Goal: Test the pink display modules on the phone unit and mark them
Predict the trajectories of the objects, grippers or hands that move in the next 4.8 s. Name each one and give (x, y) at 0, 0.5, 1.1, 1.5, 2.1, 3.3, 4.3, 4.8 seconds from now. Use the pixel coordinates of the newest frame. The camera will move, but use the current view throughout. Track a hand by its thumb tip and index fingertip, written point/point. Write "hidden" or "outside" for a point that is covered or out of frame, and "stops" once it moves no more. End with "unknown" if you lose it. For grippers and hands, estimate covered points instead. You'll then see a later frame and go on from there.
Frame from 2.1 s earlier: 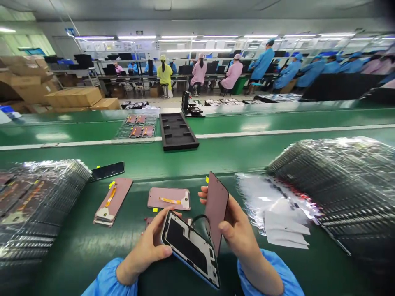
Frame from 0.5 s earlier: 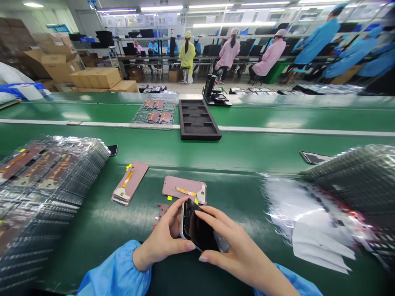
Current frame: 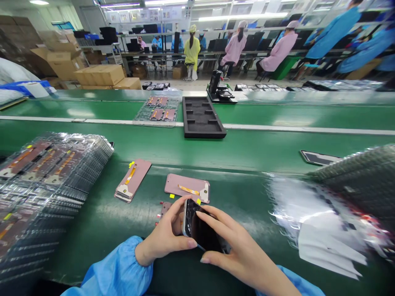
pink-backed display module: (204, 229) (203, 227) (206, 226) (211, 225) (219, 219) (196, 193) (201, 183) (180, 197)
phone chassis with blue rim: (196, 233) (195, 232) (200, 229) (206, 226) (219, 220) (196, 195) (201, 184) (180, 199)
left hand: (195, 247)/(194, 197) (196, 243)/(194, 196) (197, 247)/(195, 197) (197, 254)/(194, 198) (180, 209)/(192, 203) (187, 209)/(192, 209) (191, 214)/(182, 230) (170, 176)/(171, 178)
right hand: (201, 256)/(197, 214) (200, 255)/(196, 214) (200, 256)/(197, 214) (201, 258)/(197, 217) (204, 252)/(206, 203) (211, 212)/(199, 215) (216, 208)/(201, 205) (203, 213)/(190, 211)

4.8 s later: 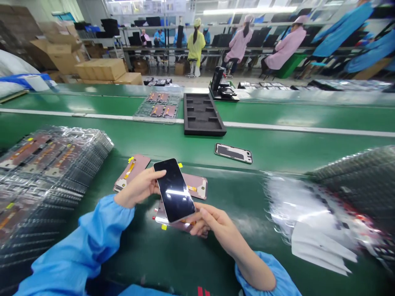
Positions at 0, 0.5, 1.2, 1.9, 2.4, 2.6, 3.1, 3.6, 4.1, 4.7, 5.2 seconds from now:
pink-backed display module: (174, 190) (145, 142) (112, 138) (112, 138) (112, 138) (112, 138) (112, 138) (112, 138) hidden hidden hidden
phone chassis with blue rim: (174, 192) (145, 143) (112, 139) (112, 139) (112, 139) (112, 139) (112, 139) hidden hidden hidden hidden
pink-backed display module: (173, 220) (174, 215) (181, 199) (191, 232) (195, 250) (194, 251) (190, 248) (175, 207) (187, 198) (238, 208) (241, 207)
phone chassis with blue rim: (233, 153) (233, 153) (233, 153) (233, 153) (233, 153) (233, 153) (233, 153) (233, 153) (233, 153) (153, 143) (159, 138)
clear protective film: hidden hidden hidden hidden hidden (193, 229) (187, 237) (365, 213) (302, 189) hidden hidden
left hand: (168, 172)/(169, 174) (141, 126)/(139, 124) (185, 209)/(189, 200) (192, 212)/(195, 210) (199, 234)/(193, 240) (200, 229)/(198, 231) (198, 212)/(202, 224) (176, 185)/(178, 186) (177, 177)/(182, 178) (166, 151)/(167, 138) (153, 142)/(150, 132)
right hand: (199, 208)/(186, 206) (178, 231)/(176, 214) (187, 228)/(183, 211) (201, 218)/(191, 217) (203, 209)/(196, 208) (199, 239)/(190, 229) (197, 257)/(181, 248) outside (298, 183)/(305, 178) (250, 185)/(213, 192) (246, 183)/(218, 187)

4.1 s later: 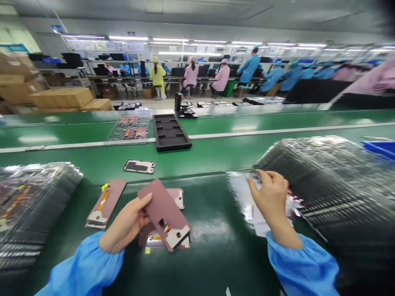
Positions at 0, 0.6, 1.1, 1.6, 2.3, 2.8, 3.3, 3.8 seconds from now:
pink-backed display module: (164, 214) (208, 211) (209, 209) (216, 207) (195, 221) (183, 234) (179, 234) (175, 235)
phone chassis with blue rim: (139, 166) (128, 168) (135, 161) (138, 181) (176, 244) (170, 244) (166, 237) (162, 237)
left hand: (154, 196)/(158, 196) (143, 173)/(142, 160) (129, 166)/(125, 156) (114, 178)/(112, 166) (156, 250)/(164, 208) (159, 250)/(165, 208) (162, 254)/(165, 209) (164, 255)/(166, 209)
right hand: (246, 178)/(250, 173) (213, 188)/(187, 202) (210, 187)/(191, 196) (230, 187)/(204, 184) (190, 243)/(185, 205) (180, 253)/(174, 217) (176, 260)/(170, 222) (176, 264)/(167, 226)

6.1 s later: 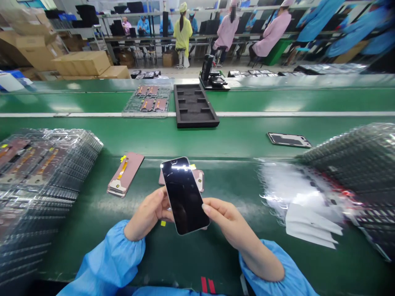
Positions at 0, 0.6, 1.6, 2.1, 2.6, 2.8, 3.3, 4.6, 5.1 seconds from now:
pink-backed display module: (185, 195) (191, 181) (144, 159) (96, 137) stops
phone chassis with blue rim: (185, 197) (191, 182) (144, 160) (96, 138) stops
pink-backed display module: (9, 154) (9, 154) (9, 154) (31, 134) (49, 118) (143, 155) (191, 221) (188, 233) (181, 209)
clear protective film: hidden hidden hidden hidden hidden hidden (194, 196) (189, 237) (270, 190)
left hand: (164, 189)/(181, 190) (184, 210)/(175, 221) unknown
right hand: (202, 205)/(192, 209) (207, 198)/(196, 191) (208, 195)/(204, 183) unknown

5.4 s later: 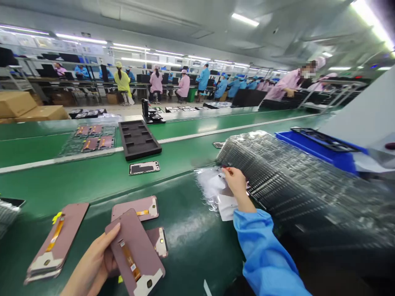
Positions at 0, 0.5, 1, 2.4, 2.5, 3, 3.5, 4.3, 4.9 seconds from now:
pink-backed display module: (135, 252) (167, 216) (187, 206) (152, 234) (152, 233) (145, 248) stops
phone chassis with blue rim: (144, 168) (144, 168) (128, 172) (115, 266) (115, 264) (119, 258) (122, 257) (125, 255) (136, 247)
left hand: (127, 226)/(131, 228) (153, 196)/(158, 205) (130, 179)/(124, 164) (114, 265)/(129, 219) (117, 267)/(129, 219) (135, 274)/(136, 221) (137, 275)/(136, 222) (139, 275)/(138, 222) (139, 278)/(137, 222)
right hand: (224, 166)/(225, 171) (187, 188)/(172, 207) (190, 185)/(170, 202) (160, 259)/(150, 223) (158, 262)/(149, 224) (149, 278)/(142, 237) (149, 279)/(141, 239) (149, 284)/(140, 241) (147, 287)/(139, 240)

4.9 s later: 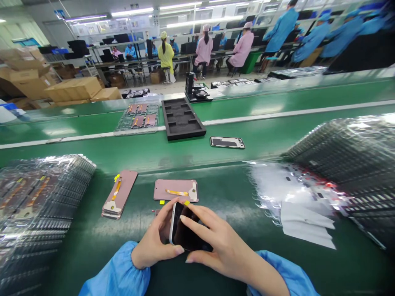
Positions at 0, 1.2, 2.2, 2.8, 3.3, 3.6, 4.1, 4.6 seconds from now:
pink-backed display module: (190, 229) (187, 193) (114, 162) (89, 162) stops
phone chassis with blue rim: (185, 230) (187, 195) (114, 163) (89, 163) stops
pink-backed display module: (176, 190) (176, 190) (172, 193) (200, 184) (227, 188) (232, 193) (201, 216) (192, 216)
phone chassis with blue rim: (227, 142) (227, 142) (227, 142) (180, 148) (177, 148) (157, 161) (173, 238) (171, 237)
left hand: (181, 252)/(179, 199) (187, 229)/(177, 240) (126, 143)/(127, 142) (177, 149)/(175, 143) (172, 153)/(168, 143) (150, 149)/(146, 142) (161, 238)/(165, 195) (160, 236)/(167, 196)
right hand: (187, 261)/(181, 218) (204, 207)/(193, 209) (177, 201)/(169, 193) (215, 199)/(206, 188) (235, 175)/(213, 178) (244, 179)/(214, 180) (203, 231)/(197, 196) (199, 238)/(190, 206)

